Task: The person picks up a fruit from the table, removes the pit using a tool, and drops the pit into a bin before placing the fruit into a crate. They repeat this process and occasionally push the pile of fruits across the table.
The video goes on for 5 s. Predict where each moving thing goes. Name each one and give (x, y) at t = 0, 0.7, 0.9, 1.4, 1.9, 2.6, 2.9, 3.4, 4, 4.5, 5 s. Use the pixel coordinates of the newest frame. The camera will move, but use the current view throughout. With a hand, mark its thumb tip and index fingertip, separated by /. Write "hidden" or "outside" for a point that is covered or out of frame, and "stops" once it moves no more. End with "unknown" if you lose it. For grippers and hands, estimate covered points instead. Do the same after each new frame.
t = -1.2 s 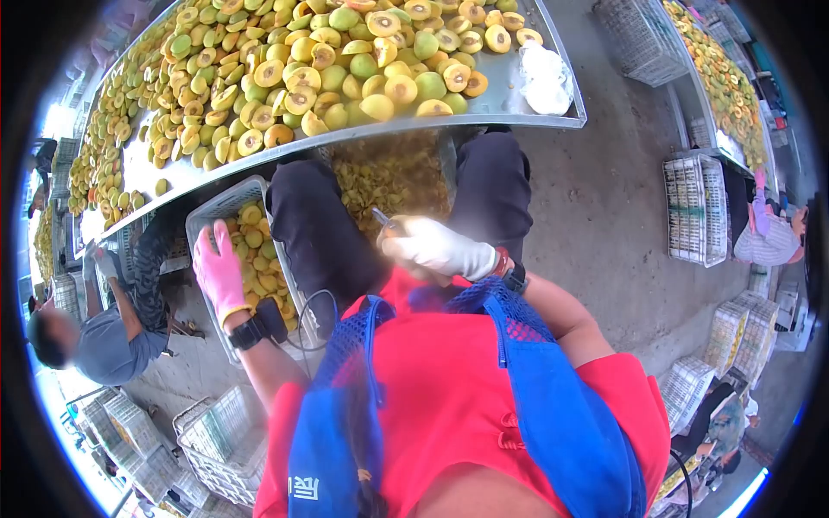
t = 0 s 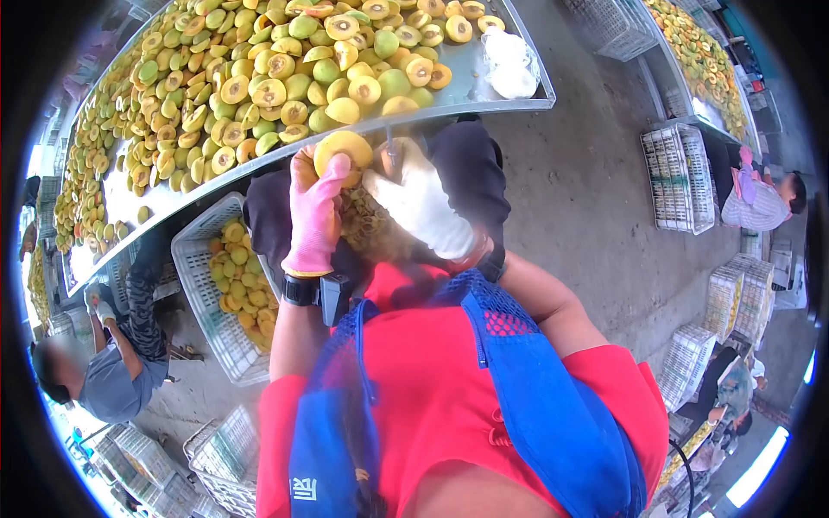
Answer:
small metal pitting knife: (390, 152) (378, 167) (375, 174) (366, 184) (361, 202) (356, 211) (356, 228) (330, 243) (355, 202) (365, 200) (362, 190)
yellow peach half: (343, 155) (351, 169) (335, 170) (345, 171) (344, 173) (338, 187) (339, 202) (275, 210) hidden hidden hidden
yellow-green peach half: (267, 142) (267, 142) (267, 142) (267, 142) (267, 142) (267, 142) (267, 142) (267, 142) (264, 145) (275, 134) (324, 173)
left hand: (339, 159)/(331, 140) (348, 161)/(345, 144) (292, 155)/(331, 134) (301, 158)/(344, 138) (311, 189)/(345, 140) (325, 185)/(347, 159) (341, 203)/(360, 174) (241, 199)/(275, 183) (266, 153)/(254, 139) (266, 132)/(275, 125) (325, 166)/(326, 149)
right hand: (367, 175)/(384, 158) (368, 187)/(379, 166) (364, 197)/(376, 183) (354, 215)/(359, 190) (357, 231)/(353, 210) (357, 248)/(352, 238) (358, 266)/(362, 264) (350, 273)/(334, 259) (358, 231)/(360, 225) (368, 230)/(375, 219) (355, 214)/(370, 202)

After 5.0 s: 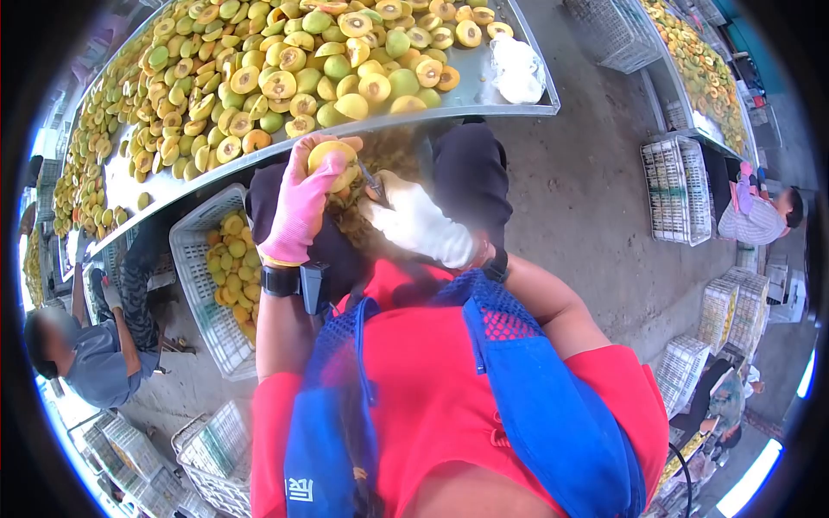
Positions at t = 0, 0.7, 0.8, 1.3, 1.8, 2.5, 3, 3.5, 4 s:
small metal pitting knife: (370, 181) (369, 185) (367, 182) (360, 192) (359, 191) (358, 198) (361, 209) (353, 215) (365, 214)
yellow-green peach half: (333, 163) (337, 164) (336, 165) (339, 169) (340, 170) (345, 170) (354, 185) (343, 189) hidden
left hand: (337, 154)/(338, 139) (336, 155)/(340, 136) (336, 158)/(337, 138) (338, 164)/(336, 143) (312, 167)/(335, 138) (331, 176)/(339, 142) (340, 175)/(360, 162) (318, 167)/(352, 164) (206, 196)/(201, 197)
right hand: (362, 205)/(378, 194) (356, 208)/(368, 204) (354, 212)/(362, 208) (350, 216)/(351, 200) (351, 219)/(345, 203) (352, 221)/(349, 208) (358, 245)/(363, 241) (351, 251)/(358, 250) (369, 240)/(378, 242)

